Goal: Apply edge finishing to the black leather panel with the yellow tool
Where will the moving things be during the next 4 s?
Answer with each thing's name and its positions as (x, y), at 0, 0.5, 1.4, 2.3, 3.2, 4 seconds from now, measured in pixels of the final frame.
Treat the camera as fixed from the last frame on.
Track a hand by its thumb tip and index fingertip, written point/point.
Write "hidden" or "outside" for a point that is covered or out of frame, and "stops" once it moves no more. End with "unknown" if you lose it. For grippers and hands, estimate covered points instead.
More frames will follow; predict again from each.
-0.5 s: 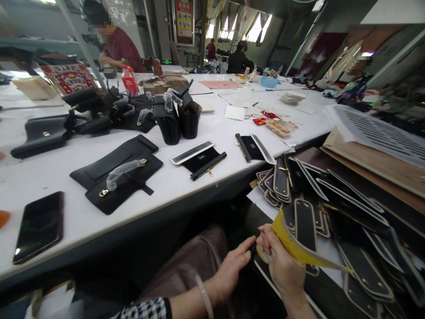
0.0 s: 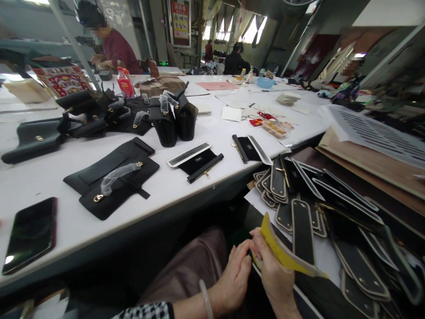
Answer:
black leather handbag with white-edged base: (292, 297) (273, 279) (270, 278) outside stops
yellow squeeze applicator bag: (280, 250) (314, 246) (309, 245) outside outside outside
left hand: (251, 256)/(258, 243) (251, 259)/(255, 243) (256, 245)/(267, 246) (274, 248)/(273, 251) (279, 253)/(278, 257) (267, 239)/(267, 243)
right hand: (259, 236)/(255, 236) (275, 223)/(267, 230) (283, 222)/(273, 229) outside outside outside

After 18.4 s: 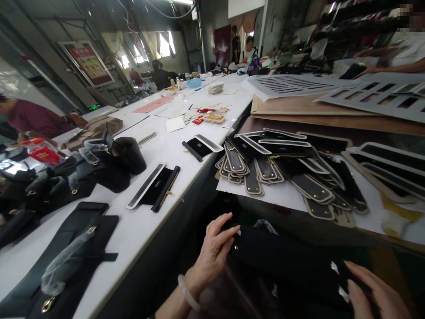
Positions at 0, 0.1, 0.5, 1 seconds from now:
black leather handbag with white-edged base: (282, 279) (281, 277) (277, 272) (277, 267)
studded black leather base panel: (287, 262) (285, 261) (279, 256) (278, 256)
left hand: (231, 240)/(240, 228) (239, 249)/(247, 233) (253, 279)/(259, 249) (256, 277)/(259, 249)

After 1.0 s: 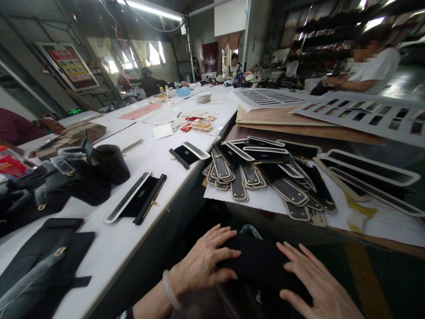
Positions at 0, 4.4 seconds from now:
left hand: (239, 284)/(242, 255) (253, 287)/(249, 234)
right hand: (281, 287)/(281, 268) (279, 282)/(280, 245)

